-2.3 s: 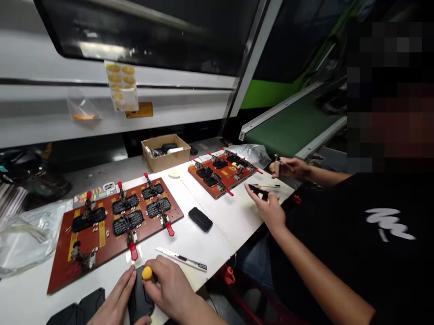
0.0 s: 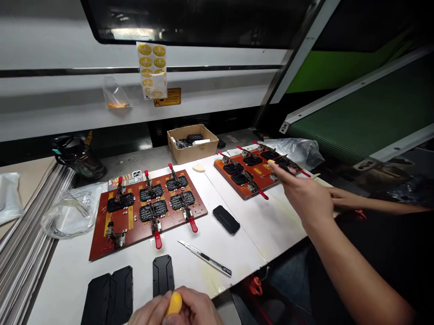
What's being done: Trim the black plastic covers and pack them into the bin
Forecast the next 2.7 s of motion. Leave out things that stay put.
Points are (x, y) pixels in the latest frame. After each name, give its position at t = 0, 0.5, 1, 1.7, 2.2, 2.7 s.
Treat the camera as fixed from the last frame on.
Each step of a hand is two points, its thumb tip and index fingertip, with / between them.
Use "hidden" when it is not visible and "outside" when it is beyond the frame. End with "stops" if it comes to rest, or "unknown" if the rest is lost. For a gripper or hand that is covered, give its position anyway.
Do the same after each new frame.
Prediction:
yellow and white applicator: (174, 304) (117, 266) (78, 239) stops
slim utility knife: (205, 258) (205, 258) (205, 258) (205, 258) (195, 250) (198, 254)
black plastic cover: (163, 277) (163, 277) (164, 275) (144, 281) stops
black plastic cover: (226, 219) (226, 219) (224, 219) (168, 293) stops
right hand: (189, 262)/(193, 260) (254, 122)/(224, 127) (224, 225)/(228, 213) (185, 288)/(178, 297) (200, 256)/(198, 245) (200, 260)/(199, 258)

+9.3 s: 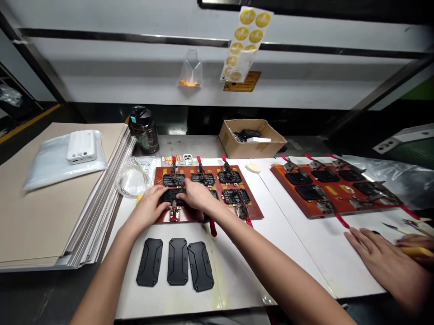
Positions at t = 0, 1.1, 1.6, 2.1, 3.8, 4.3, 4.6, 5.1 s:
slim utility knife: (278, 273) (278, 273) (278, 273) (278, 273) (278, 273) (278, 273) (278, 273) (257, 263)
black plastic cover: (229, 177) (229, 177) (236, 177) (235, 178) hidden hidden hidden (233, 303)
red-handled toggle clamp: (174, 211) hidden hidden hidden (178, 222) stops
left hand: (167, 200)/(170, 188) (176, 191)/(173, 177) (243, 178)/(232, 163) (238, 180)/(234, 162) unknown

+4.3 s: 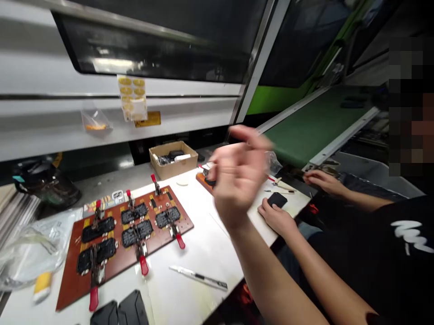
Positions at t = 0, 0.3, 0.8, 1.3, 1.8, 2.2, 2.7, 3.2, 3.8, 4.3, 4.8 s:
slim utility knife: (199, 278) (199, 278) (187, 278) outside hidden hidden hidden hidden (204, 266) (203, 282) (206, 277)
black plastic cover: hidden hidden outside (159, 311) (165, 308) (163, 314) (168, 309) (163, 306) (175, 304) (174, 287) (200, 298)
right hand: (217, 154)/(220, 131) (276, 144)/(258, 141) (189, 280)/(191, 277) outside outside outside outside (167, 315)/outside (196, 269)/(200, 276) (191, 282)/(190, 274) (196, 288)/(194, 281)

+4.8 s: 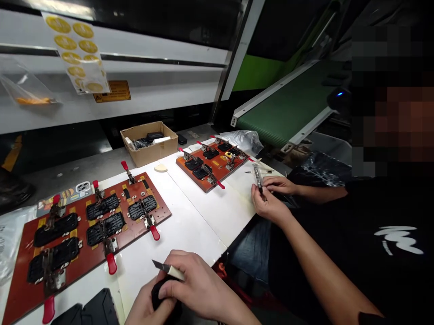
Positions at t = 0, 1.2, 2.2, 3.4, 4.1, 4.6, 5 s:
yellow and white applicator: outside outside outside outside (166, 265) (154, 274) (156, 270)
slim utility knife: (173, 272) hidden (165, 273) (190, 239) stops
black plastic cover: (165, 296) (138, 297) (127, 314) (139, 281) (143, 280) stops
right hand: (162, 285)/(160, 278) (134, 319)/outside (142, 281)/(152, 299) (148, 283)/(140, 263) (160, 273)/(159, 261) (163, 276)/(148, 273) (164, 270)/(150, 265)

